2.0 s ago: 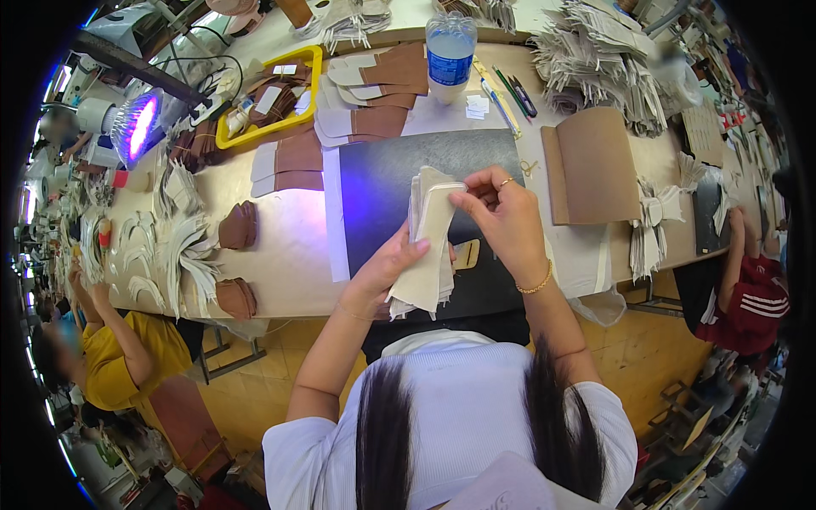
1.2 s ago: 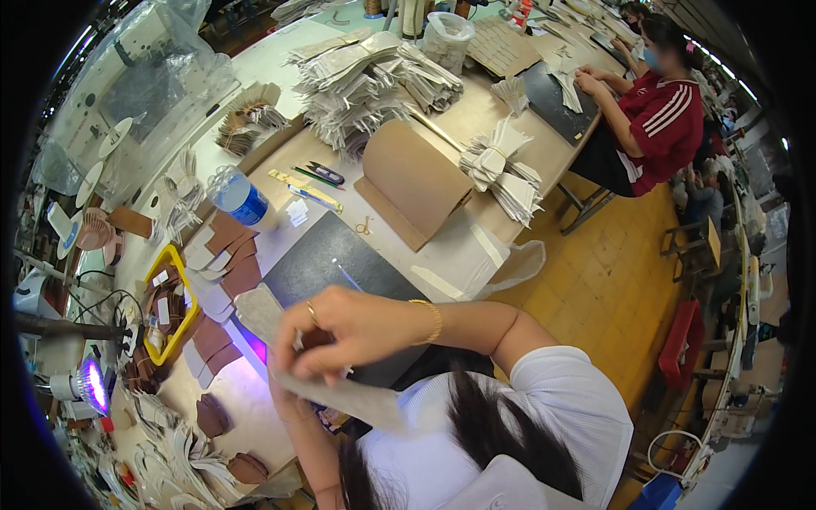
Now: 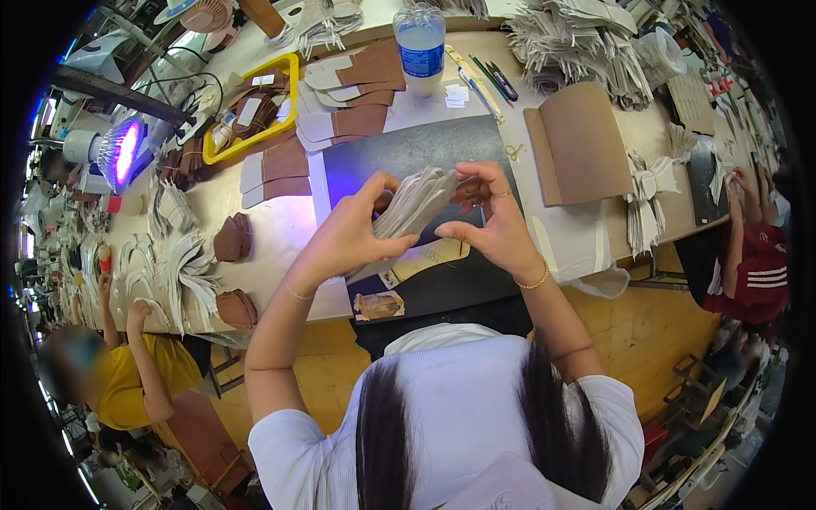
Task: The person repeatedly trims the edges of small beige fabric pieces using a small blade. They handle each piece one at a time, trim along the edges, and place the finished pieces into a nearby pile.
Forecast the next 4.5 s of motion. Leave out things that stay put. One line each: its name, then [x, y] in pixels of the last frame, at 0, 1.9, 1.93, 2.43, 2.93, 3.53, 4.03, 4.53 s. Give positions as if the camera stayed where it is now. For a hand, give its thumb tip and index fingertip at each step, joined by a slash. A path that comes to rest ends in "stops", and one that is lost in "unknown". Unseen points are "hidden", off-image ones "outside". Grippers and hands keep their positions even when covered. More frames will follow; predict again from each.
stack of beige fabric pieces: [408, 214] [335, 260] [327, 261] [333, 255] [388, 247] [390, 197] [414, 210] [414, 236]
yellow card template: [426, 259] [426, 259] [426, 259] [426, 259] [426, 259] [426, 259] [401, 316] [399, 247]
left hand: [416, 244]/[404, 194] [372, 306]/[344, 235] [365, 301]/[336, 234] [325, 273]/[352, 222] [382, 225]/[395, 213] [396, 182]/[357, 166] [412, 232]/[419, 191] [389, 241]/[382, 209]
right hand: [437, 235]/[454, 164] [415, 249]/[402, 231] [415, 234]/[404, 217] [411, 276]/[404, 239] [384, 216]/[384, 164] [411, 196]/[420, 178] [442, 302]/[441, 287] [429, 228]/[432, 213]

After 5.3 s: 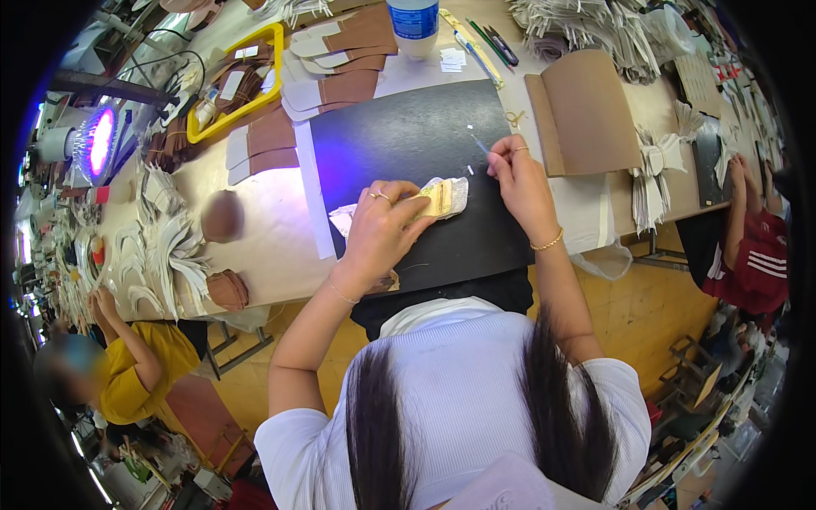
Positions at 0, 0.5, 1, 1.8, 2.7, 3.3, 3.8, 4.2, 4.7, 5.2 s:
yellow card template: [411, 204] [417, 202] [416, 203] [404, 205] [343, 145] [429, 198] [427, 197] [424, 196] [420, 189] [329, 140]
thin pale blue pen-like tool: [488, 154] [539, 154] [513, 184] [474, 241] [494, 217] [516, 206] [498, 201] [487, 232] [507, 213] [481, 224]
beige fabric piece: hidden hidden hidden [400, 209] [326, 156] [346, 157] stops
beige fabric piece: hidden hidden hidden hidden [406, 206] [406, 206] [406, 206] [406, 206] [409, 195] [319, 150]
left hand: [427, 220]/[424, 204] [429, 220]/[426, 204] [430, 220]/[427, 206] [432, 219]/[429, 207] [359, 156]/[355, 146] [441, 220]/[440, 206] [445, 218]/[443, 206] [444, 218]/[442, 205] [429, 200]/[420, 177] [347, 153]/[336, 137]
right hand: [492, 154]/[494, 155] [528, 147]/[514, 130] [492, 173]/[480, 170] [448, 227]/[456, 223] [473, 205]/[472, 190] [499, 196]/[490, 184] [472, 194]/[472, 191] [462, 223]/[467, 225] [483, 203]/[473, 193] [454, 212]/[450, 197]

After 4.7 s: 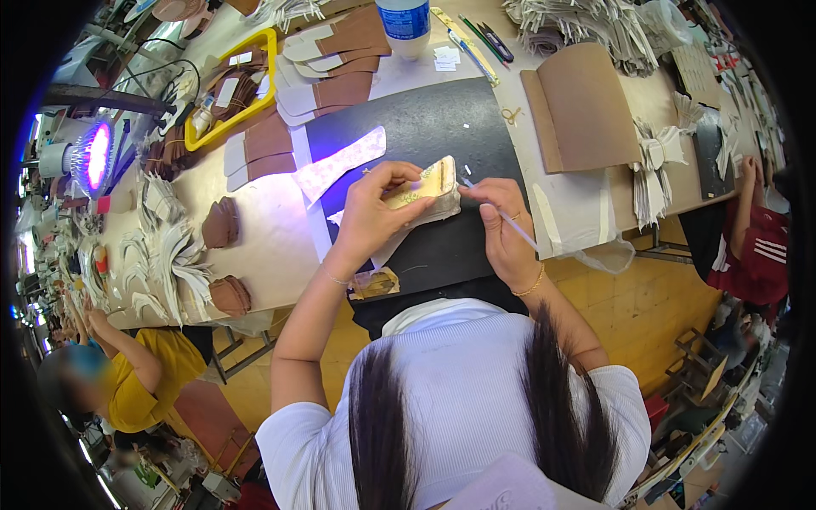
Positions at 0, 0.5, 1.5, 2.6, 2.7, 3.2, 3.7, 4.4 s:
yellow card template: [413, 193] [323, 147] [415, 202] [412, 197] [389, 183] [339, 143] [409, 202] [411, 201]
thin pale blue pen-like tool: [502, 214] [478, 225] [502, 209] [506, 210] [493, 216] [477, 219] [501, 205] [475, 193]
beige fabric piece: [405, 198] [313, 156] [343, 161] [343, 161] [343, 161] hidden hidden hidden
beige fabric piece: hidden [399, 211] [399, 211] [401, 203] [381, 190] [332, 154] [345, 161] [345, 161]
left hand: [426, 202]/[416, 179] [341, 158]/[330, 142] [431, 218]/[428, 205] [423, 209]/[416, 187] [401, 194]/[394, 170] [352, 154]/[344, 138] [424, 217]/[422, 202] [430, 216]/[429, 204]
right hand: [479, 204]/[469, 193] [451, 212]/[446, 198] [483, 197]/[472, 185] [476, 202]/[473, 197] [464, 207]/[460, 197] [453, 212]/[450, 199] [480, 197]/[474, 185] [448, 193]/[451, 188]

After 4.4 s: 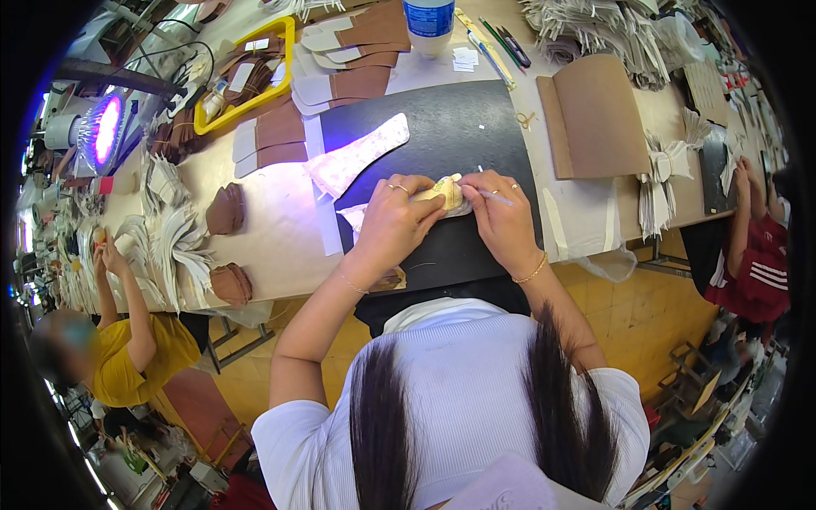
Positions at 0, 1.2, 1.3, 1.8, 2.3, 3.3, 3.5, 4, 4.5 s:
yellow card template: [422, 198] [418, 195] [421, 196] [410, 192] [418, 199] [361, 149] [387, 155] [427, 199] [427, 200]
thin pale blue pen-like tool: [487, 194] [486, 198] [490, 198] [493, 198] [490, 204] [479, 201] [503, 196] [511, 195] [525, 190]
beige fabric piece: [408, 207] [414, 199] [416, 200] [413, 196] [416, 204] [357, 154] stops
left hand: [440, 214]/[440, 202] [428, 210]/[421, 185] [432, 213]/[423, 188] [427, 209]/[417, 181] [426, 210]/[425, 185] [381, 158]/[382, 133] [403, 172]/[401, 152] [445, 217]/[445, 203] [445, 219]/[446, 204]
right hand: [461, 192]/[464, 187] [450, 202]/[463, 194] [453, 202]/[467, 195] [462, 192]/[473, 189] [451, 209]/[467, 202] [460, 205]/[467, 199] [480, 190]/[487, 189] [489, 182]/[492, 184] [506, 173]/[509, 153]

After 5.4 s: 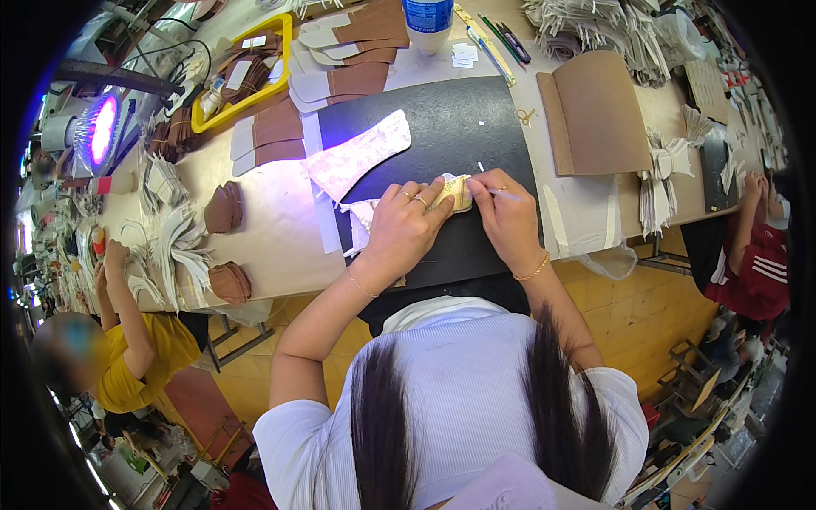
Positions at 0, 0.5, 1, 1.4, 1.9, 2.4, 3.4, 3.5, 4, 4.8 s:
yellow card template: [426, 198] [429, 196] [409, 179] [360, 140] [425, 196] [425, 197] [422, 197] [406, 192] [417, 198] [264, 167]
thin pale blue pen-like tool: [493, 191] [514, 219] [493, 229] [494, 225] [515, 209] [514, 211] [507, 205] [504, 205] [517, 195] [506, 196]
beige fabric piece: [408, 205] [408, 205] [401, 186] [354, 146] stops
beige fabric piece: hidden hidden hidden [410, 204] [410, 204] [410, 204] [414, 202] [402, 196] [414, 200] [275, 174]
left hand: [446, 215]/[448, 199] [443, 213]/[444, 195] [412, 190]/[408, 163] [370, 154]/[363, 139] [441, 216]/[439, 202] [441, 217]/[438, 203] [434, 213]/[431, 194] [420, 204]/[414, 182] [435, 215]/[435, 187] [286, 180]/[265, 145]
right hand: [466, 185]/[473, 187] [483, 210]/[485, 209] [467, 213]/[463, 199] [467, 212]/[465, 199] [498, 196]/[485, 184] [492, 194]/[485, 186] [486, 193]/[476, 192] [483, 194]/[472, 191] [506, 188]/[481, 184] [492, 187]/[468, 187]

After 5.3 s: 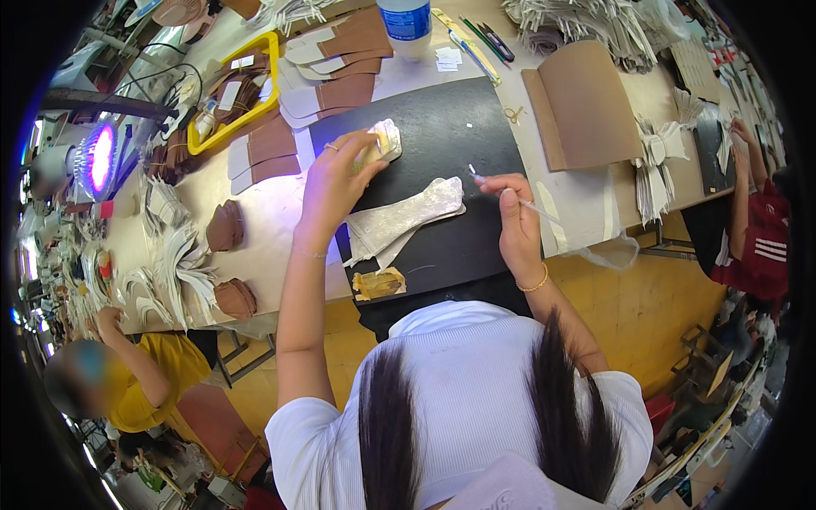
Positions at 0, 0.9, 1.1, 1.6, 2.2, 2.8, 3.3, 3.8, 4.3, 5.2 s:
yellow card template: [361, 153] [423, 200] [423, 200] [422, 199] [423, 201] [414, 200] [403, 201] [341, 156] [357, 147] [415, 206]
thin pale blue pen-like tool: [519, 200] [514, 192] [512, 194] [483, 200] [517, 204] [480, 219] [472, 218] [462, 222] [493, 209] [495, 207]
beige fabric piece: [405, 213] [405, 213] [405, 213] [405, 213] [410, 206] [408, 205] [399, 204] [335, 164] [352, 155] [351, 166]
left hand: [383, 164]/[373, 138] [447, 221]/[447, 197] [448, 221]/[447, 199] [447, 215]/[447, 200] [443, 211]/[435, 193] [436, 207]/[425, 187] [421, 211]/[410, 189] [357, 165]/[344, 143] [378, 146]/[367, 120] [434, 222]/[431, 210]
right hand: [502, 190]/[483, 187] [494, 183]/[479, 182] [487, 182]/[475, 184] [454, 196]/[459, 192] [494, 192]/[483, 191] [460, 215]/[456, 200] [448, 220]/[448, 205] [440, 228]/[439, 214] [470, 203]/[471, 195] [473, 201]/[471, 189]

